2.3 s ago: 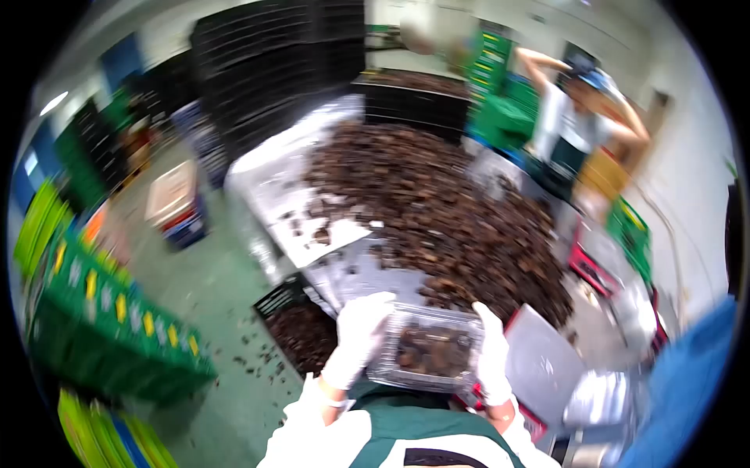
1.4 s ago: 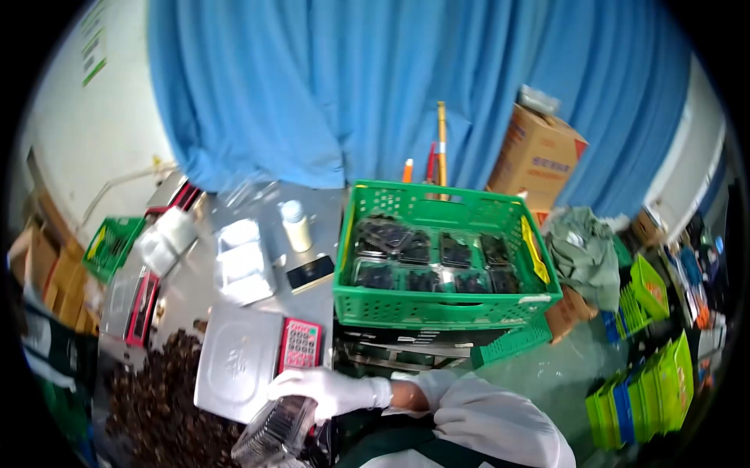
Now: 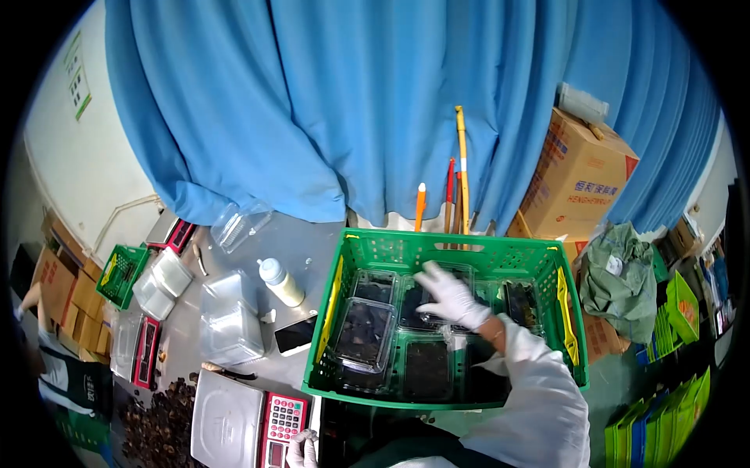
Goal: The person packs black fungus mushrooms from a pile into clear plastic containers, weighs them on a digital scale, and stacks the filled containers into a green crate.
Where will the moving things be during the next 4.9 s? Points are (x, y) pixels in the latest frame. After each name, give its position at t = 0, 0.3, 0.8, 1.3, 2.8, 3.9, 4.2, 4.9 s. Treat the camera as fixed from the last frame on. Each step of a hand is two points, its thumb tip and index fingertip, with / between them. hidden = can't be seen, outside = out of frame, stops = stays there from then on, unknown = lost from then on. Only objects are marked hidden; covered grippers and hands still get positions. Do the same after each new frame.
clear plastic clamshell container: (434, 300) (421, 311) (380, 306) hidden hidden hidden hidden hidden
clear plastic clamshell container: hidden hidden hidden (248, 292) (230, 410) stops
left hand: (306, 448)/(306, 436) (312, 442)/(309, 433) outside/(285, 464) outside unknown
right hand: (419, 312)/(418, 274) (415, 345)/(413, 306) (397, 327)/(388, 299) (238, 332)/(230, 315) outside unknown

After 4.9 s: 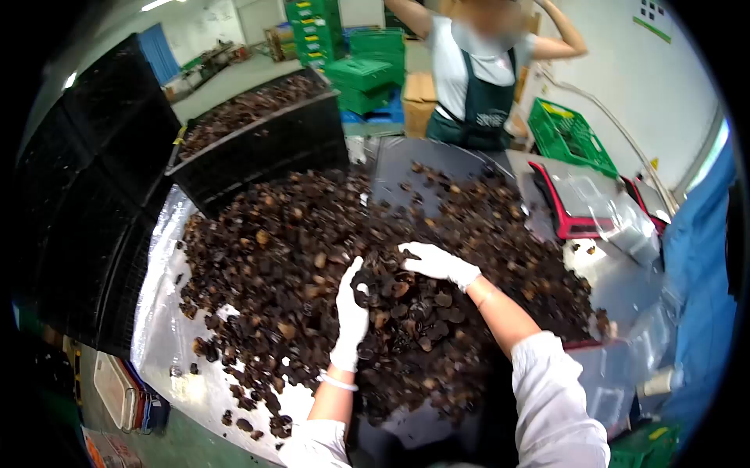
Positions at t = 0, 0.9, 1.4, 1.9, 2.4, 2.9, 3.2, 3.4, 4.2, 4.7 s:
handful of black fungus: hidden hidden hidden hidden (421, 455) (427, 457) (431, 459) (440, 455) (603, 400) (595, 403)
handful of black fungus: hidden hidden hidden hidden (473, 461) (479, 459) (482, 458) (497, 449) (627, 408) (631, 400)
left hand: (364, 281)/(360, 260) (473, 440)/(470, 419) outside/(446, 467) outside/(422, 466) outside/(424, 458) outside/(443, 456) (440, 463)/(435, 448) (430, 453)/(441, 442) (604, 400)/(600, 386) (600, 405)/(595, 388)
right hand: (400, 266)/(396, 248) (488, 431)/(491, 405) (494, 462)/(490, 445) outside (490, 464)/(493, 446) (466, 462)/(454, 446) (484, 441)/(476, 432) (512, 436)/(493, 431) (633, 398)/(625, 397) (623, 410)/(636, 381)

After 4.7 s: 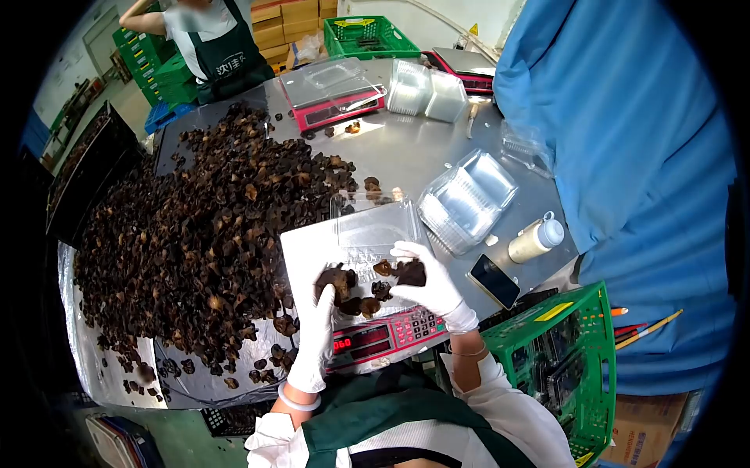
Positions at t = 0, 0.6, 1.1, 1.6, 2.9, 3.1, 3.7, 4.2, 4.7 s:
left hand: (330, 286)/(324, 266) (301, 312)/(305, 301) (282, 354)/(289, 344) (309, 357)/(314, 346) (226, 379)/(217, 368) (230, 393)/(214, 374) (237, 392)/(213, 367) (228, 379)/(222, 369) (189, 379)/(183, 371)
right hand: (391, 290)/(396, 247) (398, 282)/(400, 273) (407, 272)/(408, 262) (383, 295)/(381, 284) (243, 370)/(226, 361) (258, 379)/(257, 376) (276, 364)/(274, 340) (258, 368)/(248, 352) (229, 365)/(220, 348)

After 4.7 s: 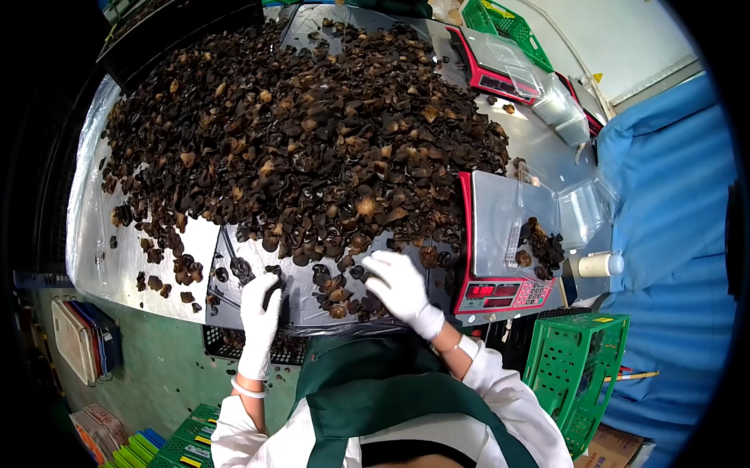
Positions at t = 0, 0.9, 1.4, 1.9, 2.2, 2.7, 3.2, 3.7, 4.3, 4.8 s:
handful of black fungus: hidden hidden (338, 292) (382, 265) (480, 245) (547, 249) hidden hidden hidden hidden
handful of black fungus: hidden hidden (374, 290) (439, 265) (560, 260) (567, 260) hidden hidden hidden hidden
left hand: (278, 293)/(274, 280) (350, 316)/(342, 271) (347, 293)/(342, 277) (361, 250)/(387, 237) (475, 223)/(486, 219) (532, 244)/(533, 231) (354, 307)/(348, 299) (381, 314)/(375, 306) (372, 288)/(379, 280) (454, 275)/(460, 260)
right hand: (367, 286)/(367, 263) (356, 328)/(355, 276) (367, 289)/(363, 275) (447, 253)/(427, 237) (575, 257)/(562, 239) (576, 264)/(581, 252) (555, 267)/(557, 259) (406, 303)/(408, 291) (425, 281)/(413, 264) (536, 267)/(552, 243)

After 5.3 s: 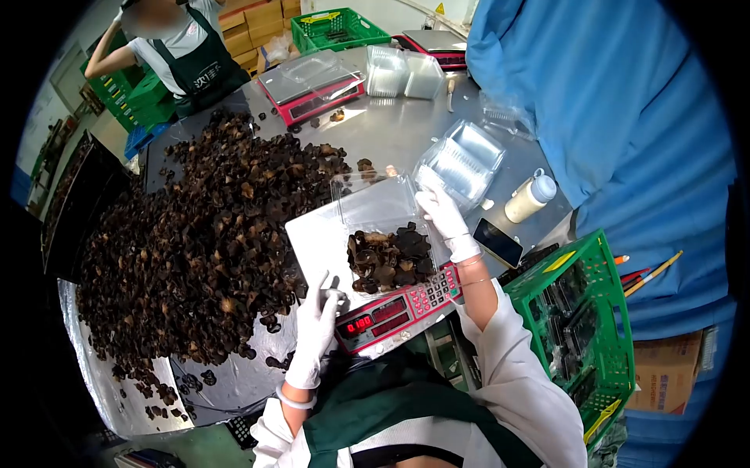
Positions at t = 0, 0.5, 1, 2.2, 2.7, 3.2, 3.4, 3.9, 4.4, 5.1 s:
clear plastic clamshell container: (383, 236) (388, 263) (378, 306) (587, 374) hidden hidden hidden hidden hidden hidden
clear plastic clamshell container: hidden hidden hidden hidden hidden (461, 160) (467, 119) (348, 254) stops
left hand: (334, 295)/(327, 275) (350, 298)/(347, 287) (332, 310)/(329, 306) (437, 302)/(447, 285) (375, 321)/(375, 308) (301, 389)/(297, 379) (275, 395)/(271, 386) (228, 383)/(225, 374) (224, 396)/(223, 386) (216, 381)/(221, 364)
right hand: (418, 203)/(419, 189) (437, 277)/(433, 281) (421, 297)/(419, 266) (611, 367)/(610, 369) (560, 211)/(559, 207) (455, 185)/(464, 183) (466, 157)/(475, 162) (288, 333)/(291, 320) (232, 323)/(229, 310) (222, 384)/(208, 362)

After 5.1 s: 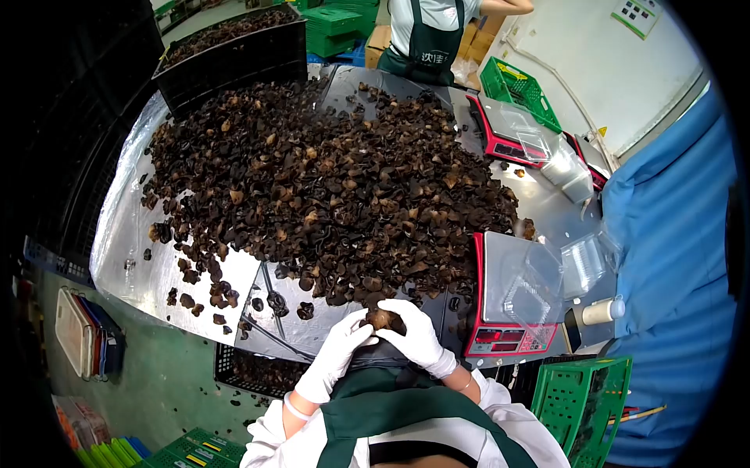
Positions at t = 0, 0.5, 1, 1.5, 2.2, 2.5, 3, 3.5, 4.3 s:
clump of black fungus: (382, 319) (372, 318) (375, 322) (373, 319) (383, 324) (367, 336) (366, 335) hidden hidden
left hand: (369, 326)/(374, 311) (368, 340)/(361, 321) (372, 342)/(368, 322) (366, 334)/(361, 314) (357, 336)/(353, 309) (368, 338)/(367, 327) (363, 338)/(362, 336) (275, 354)/(271, 353) (344, 318)/(334, 289)
right hand: (379, 331)/(382, 304) (387, 330)/(388, 323) (390, 330)/(391, 326) (389, 322)/(388, 316) (390, 323)/(375, 312) (376, 337)/(371, 328) (374, 338)/(371, 331) (381, 292)/(381, 271) (397, 324)/(392, 303)

